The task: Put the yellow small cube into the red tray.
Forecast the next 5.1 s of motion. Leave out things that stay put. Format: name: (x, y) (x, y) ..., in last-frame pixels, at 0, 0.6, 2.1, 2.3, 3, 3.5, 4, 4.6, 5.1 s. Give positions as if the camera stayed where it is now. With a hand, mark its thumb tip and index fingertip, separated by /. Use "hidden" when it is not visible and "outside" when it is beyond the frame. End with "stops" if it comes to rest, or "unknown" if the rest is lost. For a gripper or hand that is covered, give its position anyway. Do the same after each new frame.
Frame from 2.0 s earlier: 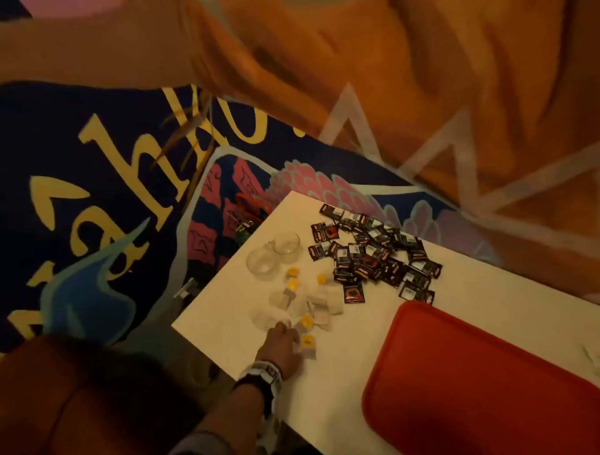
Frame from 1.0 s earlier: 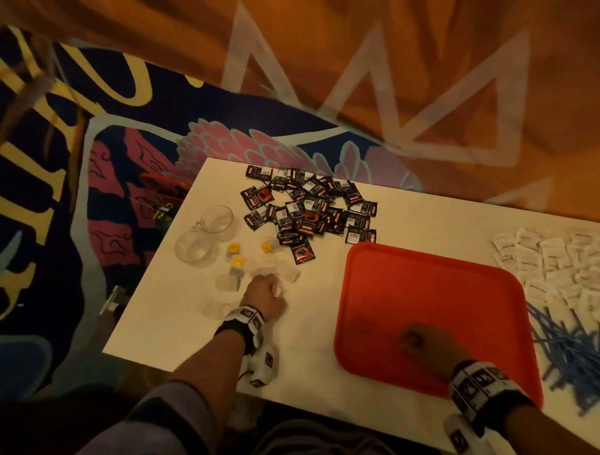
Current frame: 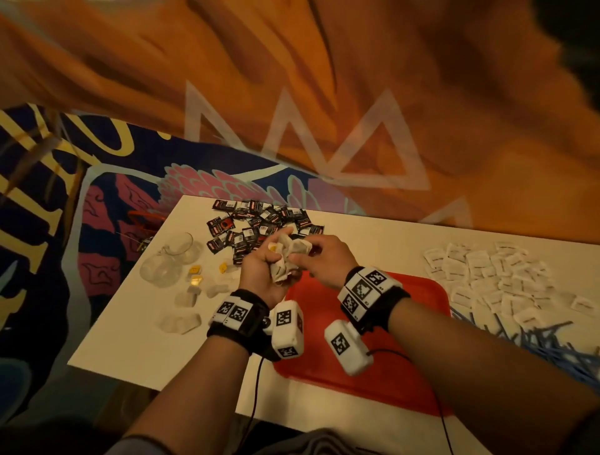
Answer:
white tea bag: hidden (316, 236) (312, 219) (311, 225) (307, 268) stops
tea bag with yellow tag: hidden hidden hidden hidden hidden hidden (283, 251) (311, 223) (313, 225)
left hand: (281, 260)/(291, 233) (302, 236)/(311, 244) (303, 211)/(305, 211) (302, 212)/(303, 211) (258, 259)/(260, 260) (265, 257)/(267, 261) (289, 231)/(291, 235) (301, 230)/(305, 234) (311, 217)/(312, 216)
right hand: (289, 257)/(290, 252) (319, 234)/(322, 236) (314, 221)/(317, 212) (309, 226)/(311, 227) (308, 267)/(311, 270) (309, 262)/(313, 264) (286, 250)/(287, 243) (322, 223)/(324, 221) (310, 230)/(314, 217)

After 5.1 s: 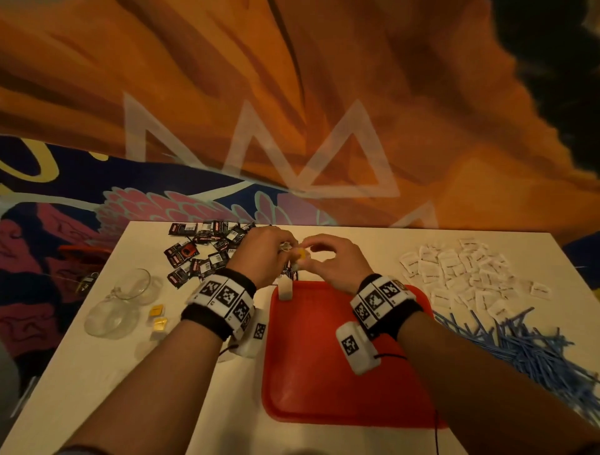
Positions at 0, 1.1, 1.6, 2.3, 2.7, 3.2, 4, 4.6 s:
tea bag with yellow tag: (299, 254) (290, 266) (301, 289) stops
tea bag with yellow tag: hidden hidden hidden hidden (266, 280) (307, 268) (317, 254) (289, 274)
left hand: (296, 245)/(296, 244) (279, 251)/(278, 255) (245, 289)/(246, 295) (244, 277)/(252, 287) (254, 254)/(281, 273) (290, 272)/(299, 270) (309, 249)/(310, 248) (285, 263)/(284, 271)
right hand: (297, 261)/(300, 246) (292, 270)/(295, 270) (308, 286)/(308, 292) (308, 291)/(311, 287) (285, 274)/(284, 269) (317, 267)/(317, 267) (313, 260)/(315, 262) (292, 285)/(297, 282)

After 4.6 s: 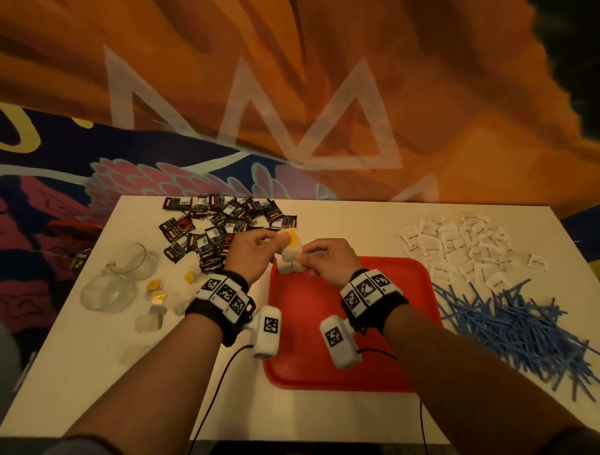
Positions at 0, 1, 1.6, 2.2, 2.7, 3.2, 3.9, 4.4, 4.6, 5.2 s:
tea bag with yellow tag: (291, 244) (283, 273) stops
tea bag with yellow tag: hidden hidden hidden hidden hidden (277, 254) (300, 234) (298, 240) stops
left hand: (286, 234)/(285, 242) (259, 263)/(262, 267) (279, 257)/(276, 250) (281, 266)/(281, 260) (280, 259)/(280, 255) (264, 233)/(286, 250) (293, 240)/(293, 238) (289, 229)/(291, 235) (291, 231)/(293, 234) (286, 236)/(287, 230)
right hand: (293, 256)/(299, 253) (293, 276)/(294, 277) (308, 270)/(308, 261) (296, 285)/(293, 285) (297, 285)/(293, 283) (283, 255)/(285, 253) (293, 245)/(300, 239) (308, 252)/(308, 241) (294, 241)/(296, 236) (294, 249)/(294, 236)

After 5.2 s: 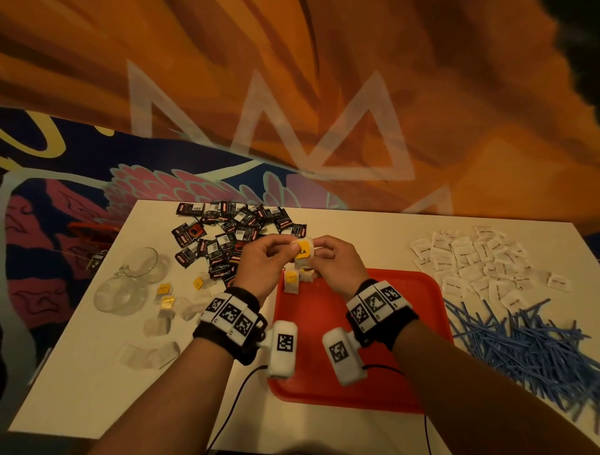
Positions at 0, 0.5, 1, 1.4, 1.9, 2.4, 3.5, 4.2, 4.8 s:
tea bag with yellow tag: (303, 252) (299, 264) (290, 277) (308, 288) (307, 282) stops
tea bag with yellow tag: hidden hidden hidden hidden hidden hidden (301, 257) (304, 260) (289, 249)
left hand: (294, 247)/(295, 241) (293, 249)/(296, 252) (290, 260)/(290, 264) (274, 281)/(280, 285) (285, 299)/(293, 285) (287, 301)/(295, 281) (292, 267)/(294, 253) (294, 255)/(298, 252) (284, 246)/(284, 248)
right hand: (301, 261)/(301, 248) (291, 276)/(294, 269) (288, 278)/(293, 287) (309, 292)/(311, 291) (306, 283)/(310, 282) (315, 283)/(314, 278) (306, 261)/(306, 260) (298, 269)/(301, 262) (293, 269)/(291, 261)

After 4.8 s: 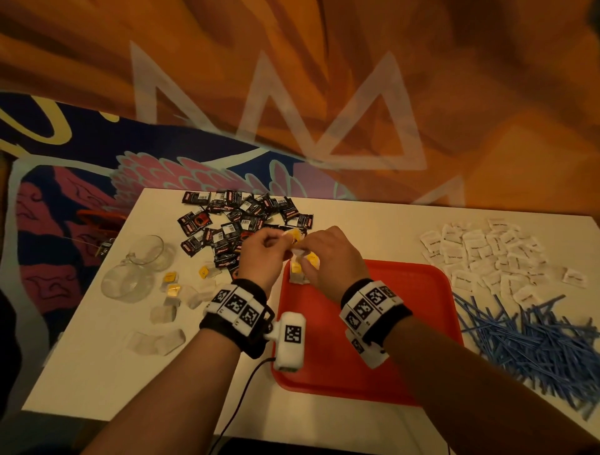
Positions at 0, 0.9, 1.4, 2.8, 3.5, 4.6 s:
tea bag with yellow tag: (294, 238) (295, 283) stops
bunch of white tea bags: (202, 291) (202, 291) (202, 291) (241, 324) (229, 298) (278, 236)
left hand: (290, 235)/(289, 238) (262, 273)/(263, 266) (233, 288)/(237, 283) (233, 326)/(238, 314) (219, 298)/(220, 295) (253, 203)/(294, 208)
right hand: (299, 259)/(297, 251) (300, 285)/(301, 284) (306, 285)/(304, 288) (280, 317)/(281, 315) (265, 314)/(267, 312) (291, 223)/(278, 215)

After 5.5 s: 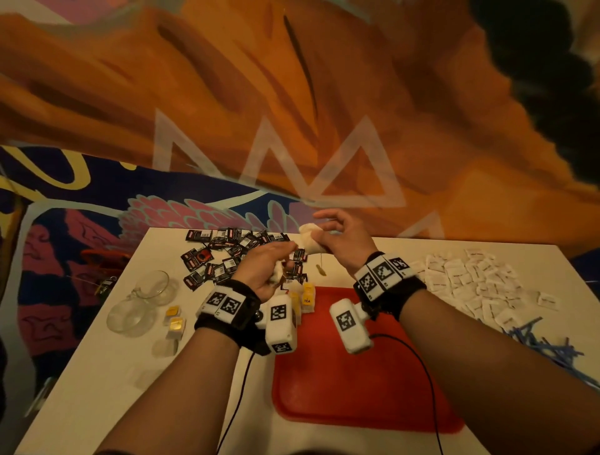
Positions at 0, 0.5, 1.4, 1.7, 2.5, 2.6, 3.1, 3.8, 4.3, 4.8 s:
tea bag with yellow tag and loose string: (311, 238) (302, 235) (302, 271) (306, 223) (303, 221) (303, 222) (311, 230) (285, 221) (304, 235) (306, 240)
bunch of white tea bags: (277, 273) hidden hidden (283, 251) (285, 246) (286, 251) (281, 249) (274, 246) (288, 270) (291, 274)
left hand: (291, 245)/(296, 246) (298, 224)/(298, 224) (307, 270)/(309, 274) (306, 224)/(312, 219) (302, 222)/(306, 215) (305, 228)/(306, 217) (318, 237)/(317, 222) (284, 222)/(284, 215) (305, 239)/(306, 227) (304, 239)/(306, 238)
right hand: (312, 234)/(313, 218) (300, 260)/(300, 254) (353, 221)/(344, 216) (328, 257)/(322, 257) (314, 269)/(309, 268) (311, 266)/(306, 265) (321, 238)/(324, 233) (320, 266)/(320, 263) (314, 245)/(317, 238) (313, 238)/(319, 235)

